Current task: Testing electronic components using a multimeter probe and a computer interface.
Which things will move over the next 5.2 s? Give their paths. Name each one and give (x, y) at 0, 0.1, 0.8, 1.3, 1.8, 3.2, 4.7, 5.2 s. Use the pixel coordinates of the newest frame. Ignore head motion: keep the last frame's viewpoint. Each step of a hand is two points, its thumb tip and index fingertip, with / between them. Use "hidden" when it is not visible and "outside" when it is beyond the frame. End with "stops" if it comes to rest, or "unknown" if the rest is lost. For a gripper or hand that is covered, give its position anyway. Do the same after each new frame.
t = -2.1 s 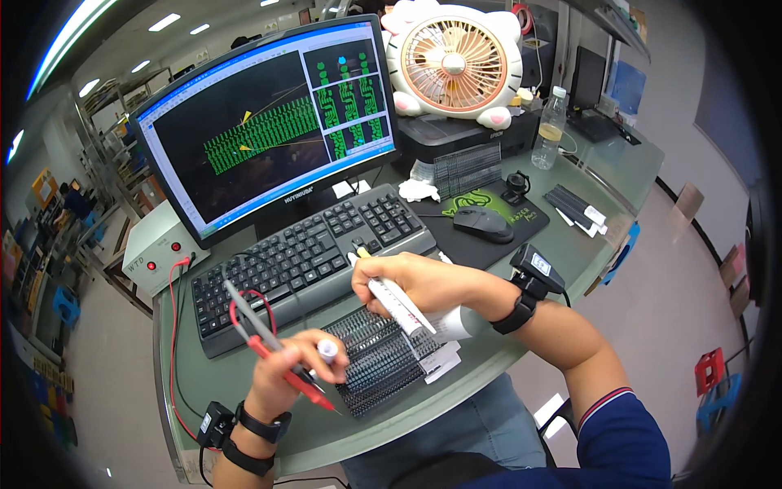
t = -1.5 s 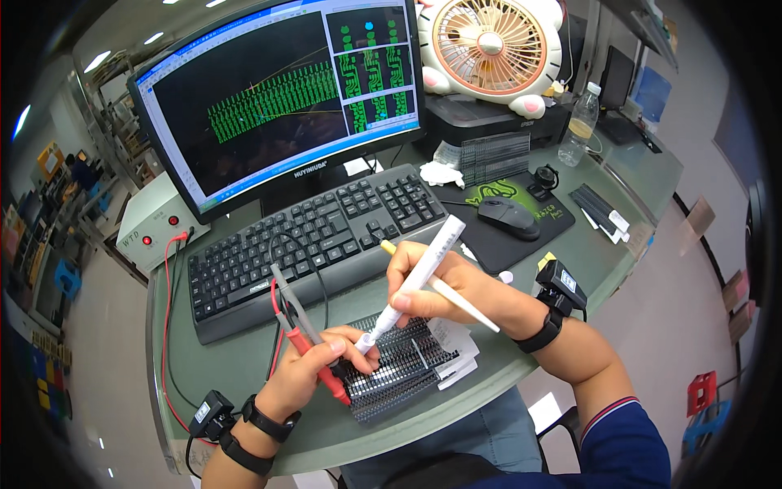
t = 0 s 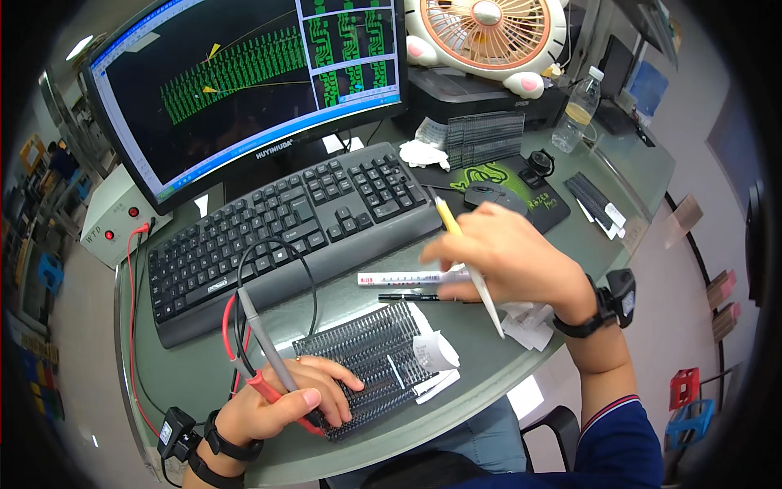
red and grey test probes: (276, 377) (277, 375) (278, 374) (262, 373) (252, 412) (250, 385) (262, 355) (295, 376)
white and yellow craft knife: (470, 267) (471, 306) (537, 294) (576, 328) (460, 280) (510, 137) (491, 199) (484, 220)
black flexible circuit sheet: (367, 364) (366, 363) (367, 365) (368, 354) (369, 345) (474, 147) (485, 137) (485, 137)
white paper slip: (434, 352) (434, 353) (525, 331) (534, 318) (522, 318) stops
left hand: (318, 396)/(335, 421) (319, 396)/(334, 421) (319, 393)/(335, 419) (310, 397)/(341, 412) (306, 428)/(325, 440) (260, 394)/(327, 397) (292, 342)/(309, 342) (350, 384)/(353, 374)
right hand: (448, 295)/(440, 260) (459, 337)/(423, 311) (496, 309)/(512, 293) (540, 345)/(540, 313) (411, 301)/(414, 294) (496, 136)/(502, 135) (454, 185)/(442, 178) (445, 212)/(436, 202)

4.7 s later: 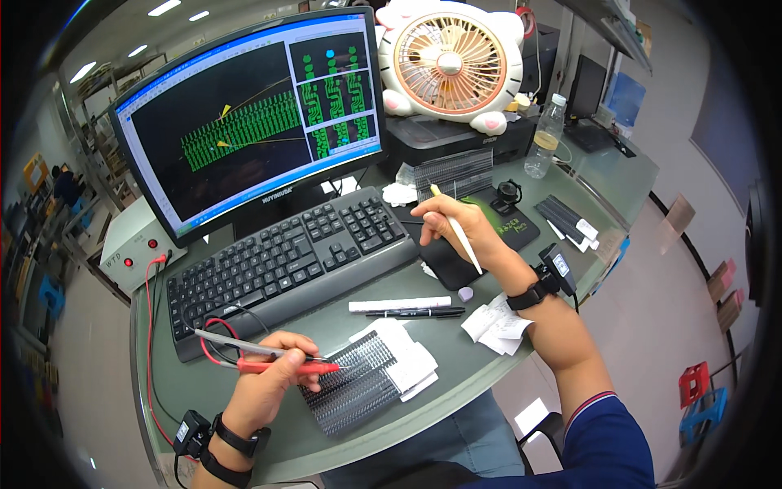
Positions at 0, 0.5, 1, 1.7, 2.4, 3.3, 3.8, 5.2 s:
red and grey test probes: (271, 359) (298, 379) (305, 379) (311, 374) (312, 371) (238, 331) (233, 327) (194, 323)
white and yellow craft knife: (457, 229) (451, 246) (450, 238) (388, 230) (397, 226) (418, 228) (392, 309) (324, 390)
black flexible circuit sheet: (351, 383) (351, 383) (351, 383) (351, 383) (351, 383) (351, 383) (351, 383) (332, 396)
left hand: (296, 348)/(309, 350) (344, 385)/(347, 377) (352, 386)/(355, 382) (351, 382)/(356, 376) (351, 380)/(356, 372) (254, 320)/(277, 322) (250, 318)/(266, 321) (175, 301)/(211, 306)
right hand: (424, 219)/(415, 214) (417, 242)/(411, 235) (411, 231)/(405, 211) (365, 227)/(363, 224) (377, 216)/(376, 212) (399, 225)/(398, 215) (381, 353)/(354, 310) (351, 418)/(305, 385)

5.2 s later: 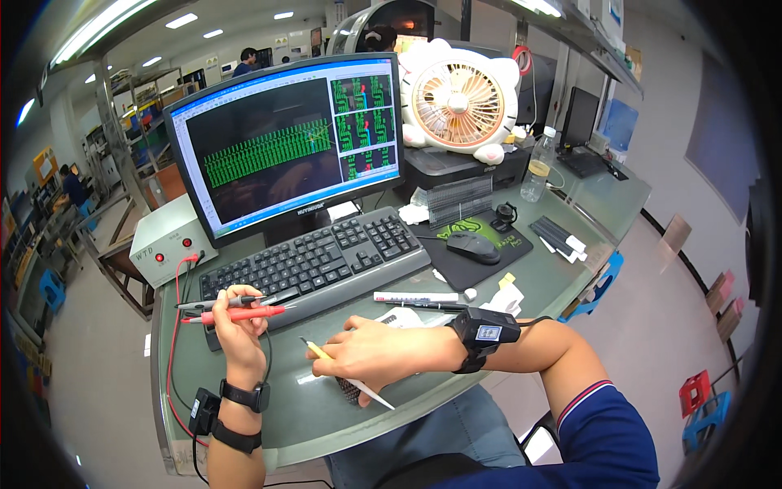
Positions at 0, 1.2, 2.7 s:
red and grey test probes: (235, 309) (290, 331) (300, 342)
white and yellow craft knife: (348, 375) (471, 238) (483, 255)
black flexible circuit sheet: (354, 381) (328, 335) (331, 337)
left hand: (218, 289)/(252, 295) (314, 331)/(329, 343) (322, 346)/(337, 349)
right hand: (371, 401)/(332, 370) (444, 261)/(443, 240) (471, 263)/(467, 242)

